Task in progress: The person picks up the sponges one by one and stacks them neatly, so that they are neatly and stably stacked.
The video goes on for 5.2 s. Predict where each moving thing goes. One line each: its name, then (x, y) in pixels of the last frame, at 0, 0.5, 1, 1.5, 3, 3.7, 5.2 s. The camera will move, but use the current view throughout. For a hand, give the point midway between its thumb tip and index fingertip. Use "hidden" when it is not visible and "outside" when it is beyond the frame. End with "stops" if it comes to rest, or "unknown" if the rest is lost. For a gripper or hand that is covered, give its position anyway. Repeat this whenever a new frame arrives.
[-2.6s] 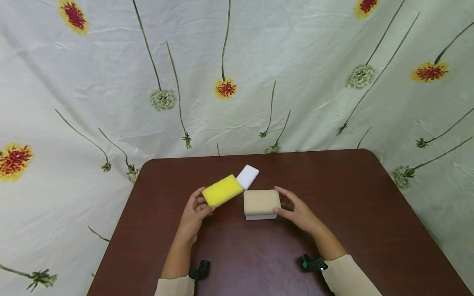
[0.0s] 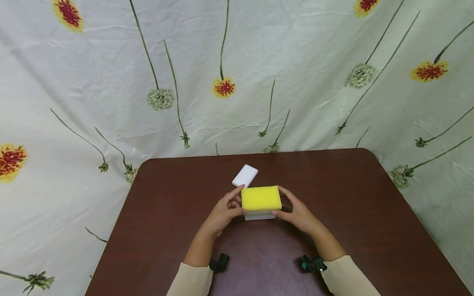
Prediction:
left hand: (236, 197) (236, 198) (236, 198) (234, 195) (228, 182) stops

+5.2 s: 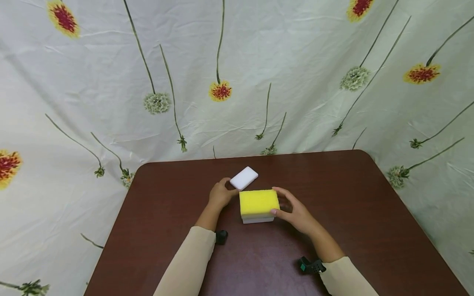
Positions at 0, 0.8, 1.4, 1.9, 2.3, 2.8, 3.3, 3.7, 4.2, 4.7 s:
white sponge: (244, 178) (237, 180) (232, 178) (233, 175) (238, 178) (247, 187) (256, 196) (258, 198) stops
left hand: (225, 184) (218, 183) (212, 183) (211, 180) (214, 182) (222, 190) (232, 197) stops

